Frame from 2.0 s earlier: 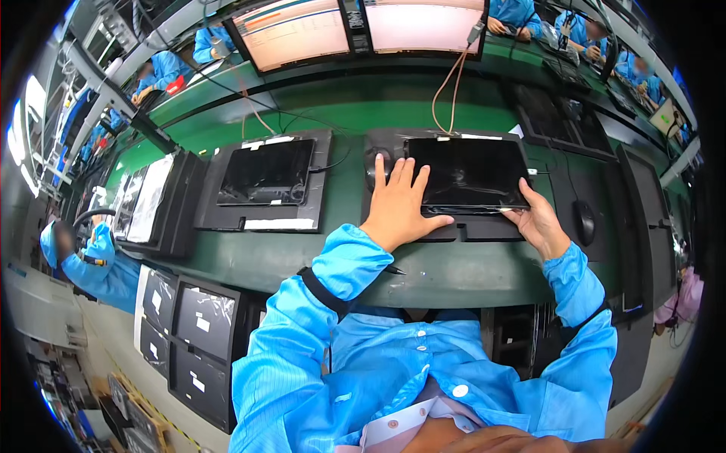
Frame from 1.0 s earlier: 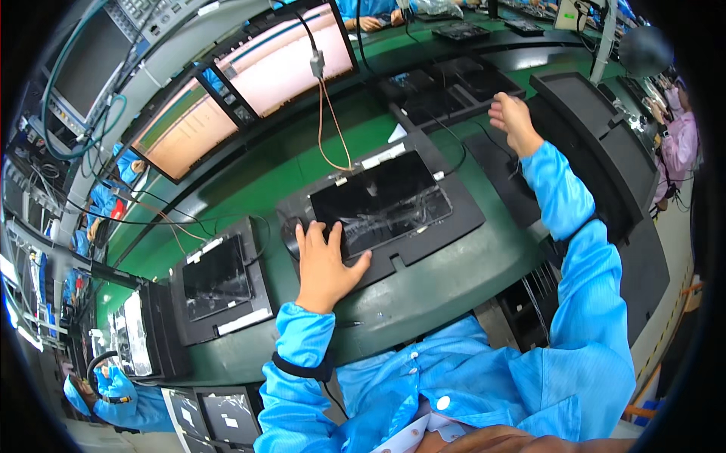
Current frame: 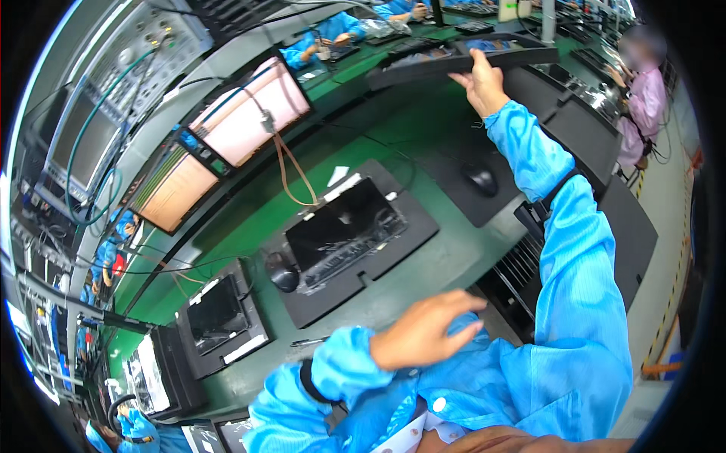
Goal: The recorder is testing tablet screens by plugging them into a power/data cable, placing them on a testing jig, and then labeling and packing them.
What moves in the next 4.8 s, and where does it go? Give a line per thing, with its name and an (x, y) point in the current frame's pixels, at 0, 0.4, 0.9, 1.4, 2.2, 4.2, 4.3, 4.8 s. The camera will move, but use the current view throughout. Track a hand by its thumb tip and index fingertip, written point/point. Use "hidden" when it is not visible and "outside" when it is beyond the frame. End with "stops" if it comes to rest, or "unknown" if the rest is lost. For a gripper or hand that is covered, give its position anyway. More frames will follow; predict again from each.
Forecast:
film-wrapped tablet: (217, 314) (217, 314) (217, 314) (217, 314) (217, 314) (252, 447) (250, 446) (237, 444)
film-wrapped tablet: (420, 54) (596, 67) (593, 80) hidden hidden hidden hidden (519, 109)
film-wrapped tablet: (501, 46) (659, 114) (640, 124) hidden hidden hidden hidden (592, 106)
black foam tray: (463, 61) (625, 95) (614, 108) hidden hidden hidden hidden (551, 102)
black foam tray: (567, 119) (544, 117) (473, 200) outside outside outside stops
black computer mouse: (281, 272) (281, 272) (281, 272) (281, 272) (281, 272) (279, 254) (280, 253) (281, 271)
left hand: (474, 330)/(479, 307) (547, 128)/(530, 141) (397, 246)/(396, 211) outside outside outside outside outside/(213, 443)
right hand: (472, 49)/(467, 55) (644, 113)/(639, 106) (619, 114)/(617, 112) (438, 182)/(433, 189) (341, 378)/(332, 375) (273, 281)/(267, 258) (275, 280)/(269, 258) (275, 272)/(265, 248)

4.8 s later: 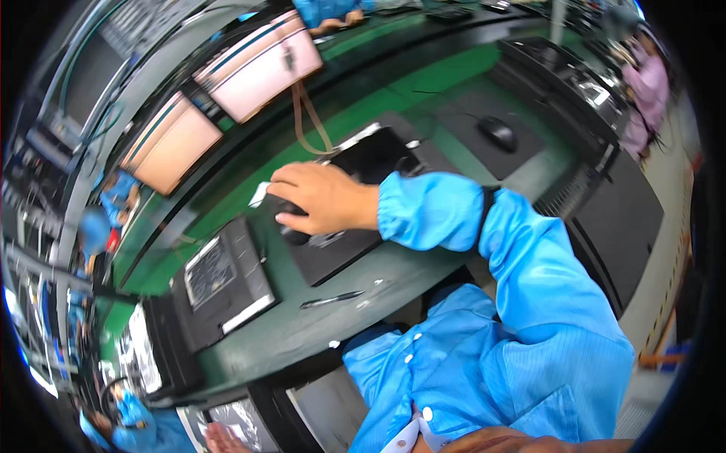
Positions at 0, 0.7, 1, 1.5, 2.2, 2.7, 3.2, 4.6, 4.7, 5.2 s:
film-wrapped tablet: (547, 59) (540, 56) (542, 53) (336, 245) (211, 360) (217, 356) (220, 358) (216, 278) stops
black cable with dark plug: (265, 257) (265, 257) (265, 257) (265, 257) (245, 308) (246, 312) (252, 318) (248, 252) stops
left hand: (210, 440)/(210, 426) (347, 322)/(348, 319) (367, 308)/(365, 301) (363, 295)/(376, 249) (230, 367)/(227, 352) (237, 361)/(234, 346) (238, 363)/(236, 346) (247, 300)/(214, 303) (247, 300)/(214, 303) (315, 294)/(300, 284)
right hand: (289, 217)/(280, 189) (563, 52)/(568, 60) (560, 32)/(561, 37) (402, 147)/(400, 163) (254, 308)/(244, 301) (254, 316)/(247, 308) (259, 321)/(254, 314) (288, 320)/(260, 293) (336, 311)/(311, 290) (369, 284)/(359, 266)

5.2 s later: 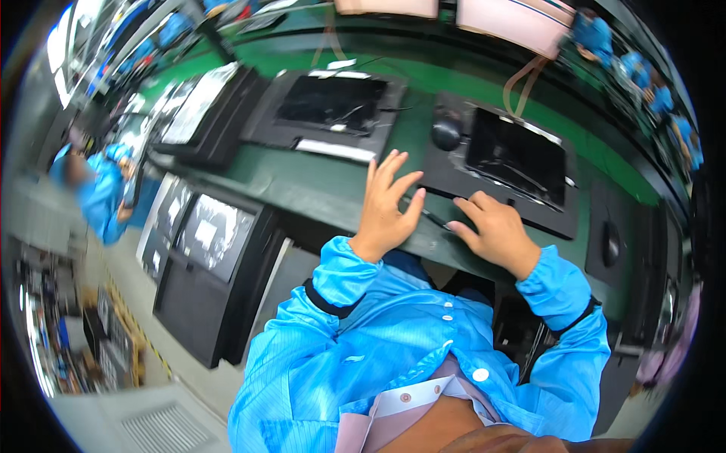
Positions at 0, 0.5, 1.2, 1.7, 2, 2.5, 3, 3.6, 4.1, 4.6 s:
film-wrapped tablet: (516, 157) (516, 157) (516, 157) (516, 157) (516, 157) (516, 157) (516, 157) (516, 157) (523, 159) (209, 247)
black pen: (431, 217) (292, 207) (216, 217) (220, 218) (219, 222) (371, 183) (427, 207) stops
left hand: (419, 193)/(419, 174) (252, 271)/(223, 258) (250, 270)/(219, 256) (251, 269)/(225, 252) (252, 270)/(224, 252) (267, 272)/(250, 254) (475, 247)/(486, 208) (518, 223)/(525, 182) (533, 203)/(539, 165) (188, 257)/(193, 245)
right hand: (459, 230)/(465, 210) (281, 221)/(281, 217) (203, 225)/(205, 222) (209, 233)/(213, 232) (207, 234)/(211, 234) (363, 200)/(376, 197) (554, 187)/(561, 184) (565, 196)/(568, 181) (578, 185)/(580, 178) (490, 205)/(484, 186)

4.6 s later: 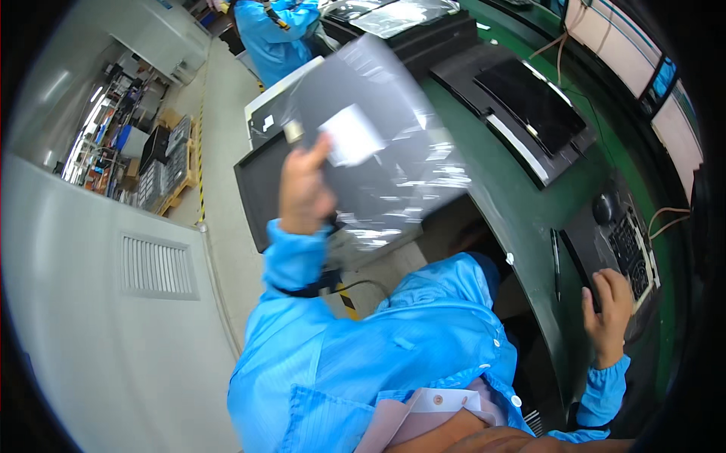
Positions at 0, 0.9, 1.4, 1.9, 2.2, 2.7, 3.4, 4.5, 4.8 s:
film-wrapped tablet: (374, 147) (277, 185) stops
film-wrapped tablet: hidden hidden hidden hidden hidden hidden (631, 374) (558, 207) (555, 209)
black computer mouse: hidden (633, 391) (624, 395) (619, 401) stops
black cable with white plug: (637, 336) (620, 342) (620, 342) (620, 342) (620, 342) (620, 342) hidden (603, 281) (598, 282)
left hand: (329, 140)/(340, 132) (526, 254)/(526, 252) (549, 263)/(547, 262) (543, 250)/(539, 249) (544, 246)/(540, 246) (543, 239)/(537, 238) (604, 316)/(585, 368) (524, 214)/(540, 202) (525, 217)/(540, 204)
right hand: (597, 294)/(606, 277) (634, 385)/(642, 385) (623, 393)/(631, 396) unknown

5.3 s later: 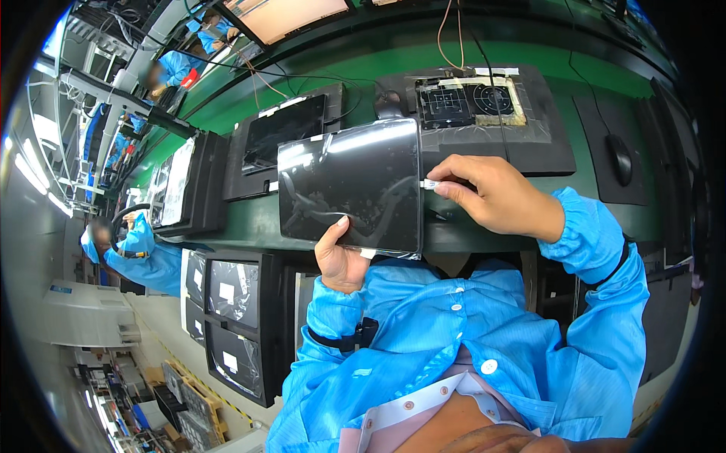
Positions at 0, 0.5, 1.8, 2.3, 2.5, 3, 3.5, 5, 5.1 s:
film-wrapped tablet: (352, 188) (474, 127) (480, 108) stops
black pen: (418, 206) (418, 206) (420, 211) (282, 246) (227, 281) (219, 330) (227, 354) (317, 264) (317, 264)
black cable with white plug: (430, 185) hidden (546, 108) stops
left hand: (344, 219)/(346, 198) (493, 138)/(507, 136) (400, 160)/(375, 125) (271, 325)/(236, 321) (278, 323)/(252, 319) (277, 324)/(252, 322) (276, 326)/(255, 320) (264, 331)/(274, 318) (263, 330)/(271, 318)
right hand: (444, 189)/(437, 178) (553, 184)/(546, 126) (445, 222)/(445, 204) (285, 255)/(283, 248) (225, 294)/(229, 292) (222, 342)/(224, 341) (232, 366)/(234, 363) (305, 270)/(306, 262) (305, 270)/(306, 263)

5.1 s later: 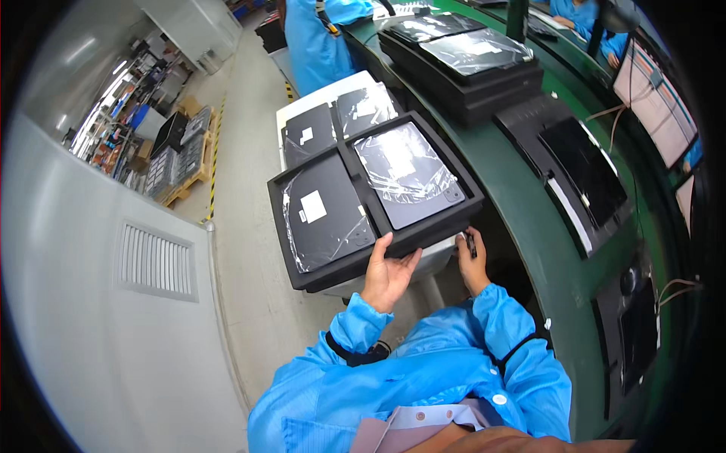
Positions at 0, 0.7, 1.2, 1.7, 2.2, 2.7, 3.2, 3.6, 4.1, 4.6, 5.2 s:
film-wrapped tablet: (326, 212) (306, 151) (300, 138) stops
film-wrapped tablet: (407, 174) (377, 122) (370, 109) stops
film-wrapped tablet: (583, 171) (583, 171) (583, 171) (583, 171) (583, 171) (583, 171) (583, 171) (583, 171) (585, 167) (400, 199) (401, 210)
black foam tray: hidden hidden hidden hidden hidden (628, 417) (376, 249) (447, 230) stops
black foam tray: (369, 196) (344, 139) (337, 127) (348, 128) stops
black pen: (471, 245) (472, 253) (469, 253) (552, 272) (567, 260) stops
black cable with dark plug: hidden hidden hidden hidden hidden hidden hidden (613, 221) (614, 209) (610, 223) (603, 241)
left hand: (390, 235)/(401, 232) (355, 164)/(371, 170) (343, 145)/(356, 156) (478, 220)/(494, 225) (551, 296)/(577, 271) (498, 232)/(529, 249) (297, 257)/(294, 250) (376, 223)/(366, 196) (569, 184)/(592, 173) (369, 184)/(374, 181) (379, 198)/(380, 192)
right hand: (459, 234)/(462, 229) (460, 240)/(461, 236) (459, 240)/(462, 235) (541, 283)/(559, 270) unknown

